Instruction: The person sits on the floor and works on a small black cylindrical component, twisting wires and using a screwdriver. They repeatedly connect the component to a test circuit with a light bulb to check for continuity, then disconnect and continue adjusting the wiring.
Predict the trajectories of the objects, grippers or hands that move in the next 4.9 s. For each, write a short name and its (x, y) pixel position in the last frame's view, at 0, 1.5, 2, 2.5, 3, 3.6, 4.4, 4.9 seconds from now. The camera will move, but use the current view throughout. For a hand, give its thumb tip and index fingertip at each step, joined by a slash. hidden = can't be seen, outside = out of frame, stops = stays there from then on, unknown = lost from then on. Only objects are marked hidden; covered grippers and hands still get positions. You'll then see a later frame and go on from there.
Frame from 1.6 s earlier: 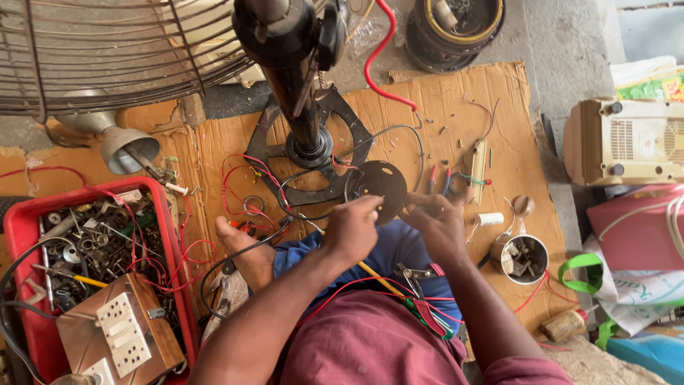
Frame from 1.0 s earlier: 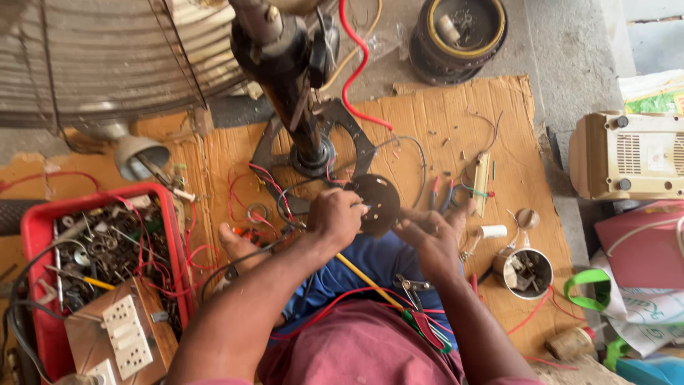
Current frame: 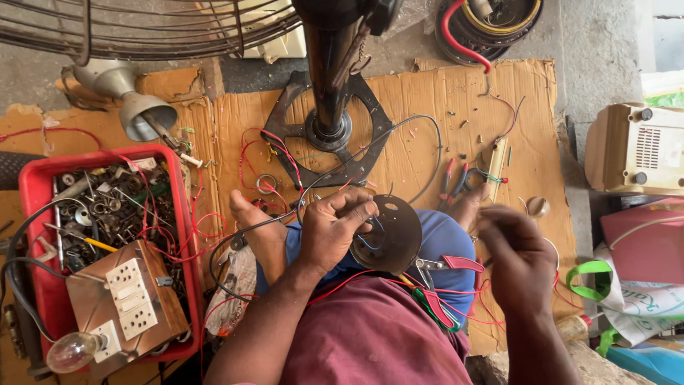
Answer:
black cylindrical housing with wires: (387, 233) (390, 231) (387, 226) (390, 221) (397, 214) (398, 212) (397, 212) (407, 210)
red-handled wire stripper: (435, 275) (436, 273) (480, 245) (471, 252) (452, 225) (453, 226) (451, 226) (515, 214)
left hand: (370, 206)/(373, 201) (422, 231)/(419, 231) (419, 225)/(413, 222) (418, 223)/(415, 219) (426, 221)/(427, 218) stops
right hand: (482, 223)/(479, 212) (441, 274)/(445, 258) (502, 263)/(502, 253) (449, 267)/(452, 237) (465, 255)/(465, 208) (468, 248)/(468, 213) (465, 246)/(462, 217) (480, 222)/(485, 203)

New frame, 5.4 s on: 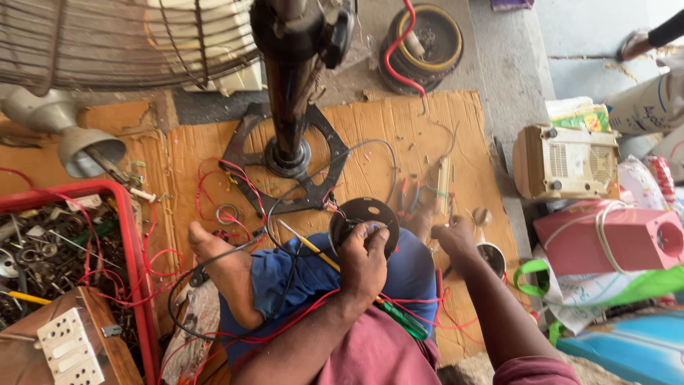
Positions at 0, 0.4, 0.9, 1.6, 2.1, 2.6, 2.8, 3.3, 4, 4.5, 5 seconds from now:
black cylindrical housing with wires: (363, 227) (361, 224) (364, 222) (365, 262) (356, 248) stops
left hand: (384, 231)/(384, 230) (386, 231)/(386, 223) (388, 231)/(386, 230) (340, 228)/(339, 215) (321, 238)/(320, 234) (318, 250)/(324, 245) (323, 252)/(326, 251) (327, 249)/(327, 243) (337, 239)/(337, 239) (342, 237)/(340, 237) (337, 237)/(335, 234)
right hand: (429, 226)/(442, 220) (409, 236)/(402, 215) (398, 235)/(394, 226) (394, 268)/(373, 243) (346, 252)/(344, 243) (347, 250)/(347, 245) (346, 253)/(347, 249) (343, 265)/(339, 257) (356, 262)/(347, 257) (359, 243)/(359, 252) (358, 241)/(355, 235)

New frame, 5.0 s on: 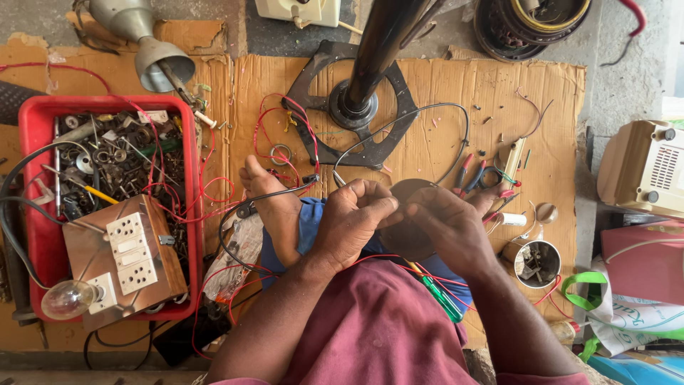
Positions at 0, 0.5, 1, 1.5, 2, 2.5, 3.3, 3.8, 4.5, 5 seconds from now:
left hand: (392, 200)/(390, 197) (386, 198)/(383, 193) (388, 203)/(387, 199) (387, 197)/(386, 194) (388, 192)/(394, 184) (385, 201)/(390, 193) (384, 202)/(389, 201) (398, 204)/(390, 192) (374, 235)/(383, 231) (304, 231)/(308, 233)
right hand: (412, 209)/(409, 203) (409, 214)/(404, 203) (402, 214)/(398, 205) (405, 207)/(408, 199) (404, 209)/(404, 193) (405, 209)/(401, 204) (415, 211)/(408, 206) (412, 215)/(409, 207) (410, 215)/(404, 211) (442, 203)/(439, 196)

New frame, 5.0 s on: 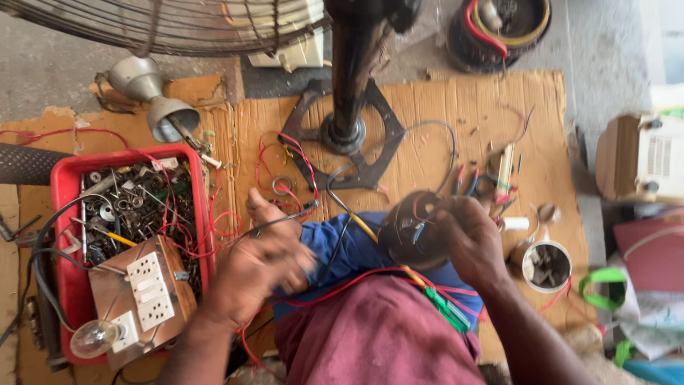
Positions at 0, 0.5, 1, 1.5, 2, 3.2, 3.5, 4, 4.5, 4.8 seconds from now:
black cylindrical housing with wires: (415, 231) (403, 228) (412, 233) (401, 223) (405, 226) (403, 221) (404, 220) (401, 218) (406, 213) (409, 212)
left hand: (306, 254)/(310, 256) (396, 243)/(399, 241) (255, 185)/(239, 169) (422, 248)/(417, 229) (404, 230)/(406, 228) (397, 229)/(397, 235) (394, 229)/(394, 237) (412, 250)/(414, 249) (398, 246)/(400, 243) (378, 235)/(381, 235)
right hand: (436, 214)/(433, 208) (413, 225)/(410, 217) (424, 244)/(413, 242) (437, 221)/(418, 213) (408, 244)/(406, 228) (415, 243)/(411, 237) (413, 240)/(412, 228) (436, 224)/(427, 215) (406, 259)/(403, 235) (392, 251)/(391, 241)

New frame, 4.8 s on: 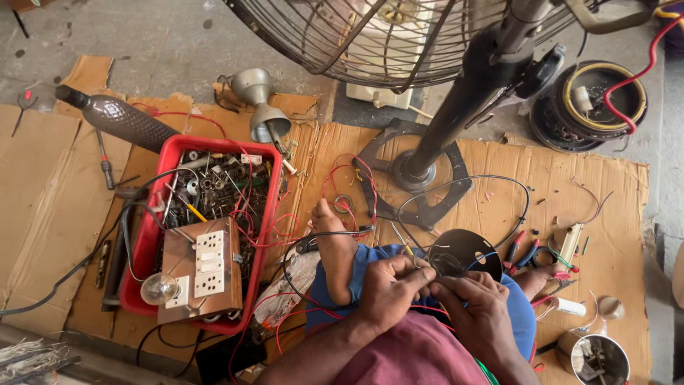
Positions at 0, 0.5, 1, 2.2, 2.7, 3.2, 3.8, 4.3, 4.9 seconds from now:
left hand: (428, 273)/(431, 275) (337, 215)/(341, 216) (397, 252)/(412, 247) (471, 252)/(463, 260) (467, 273)/(466, 279) (476, 288)/(474, 292) (467, 297)/(467, 309) (470, 310)/(474, 306) (466, 312)/(471, 308)
right hand: (437, 294)/(438, 283) (460, 289)/(460, 285) (441, 305)/(442, 290) (467, 295)/(470, 284) (482, 289)/(481, 279) (491, 298)/(489, 290) (482, 308)/(488, 306) (485, 313)/(498, 306) (486, 325)/(487, 317)

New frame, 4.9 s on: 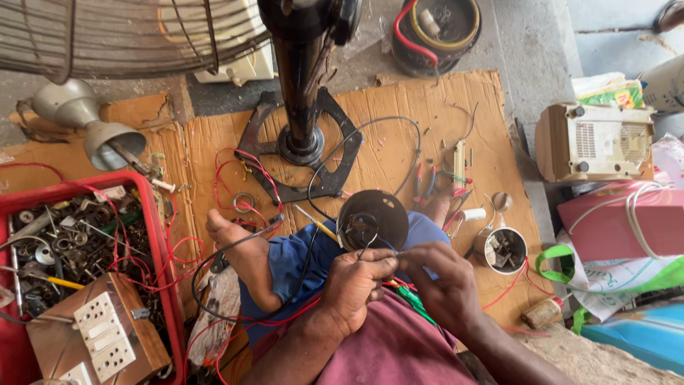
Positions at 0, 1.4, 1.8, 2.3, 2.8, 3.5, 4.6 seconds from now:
black cylindrical housing with wires: (372, 224) (372, 224) (365, 218) (368, 232) (383, 229) (383, 234) (392, 225)
left hand: (391, 263)/(394, 256) (391, 255)/(395, 260) (386, 246)/(389, 258) (403, 289)/(399, 296) (373, 278)/(363, 247) (371, 243)/(365, 258) (398, 240)/(408, 255)
right hand: (410, 267)/(408, 260) (407, 285)/(412, 258) (423, 262)/(424, 269) (388, 250)/(380, 245) (389, 242)/(386, 236) (396, 247)/(392, 239) (411, 242)/(409, 240)

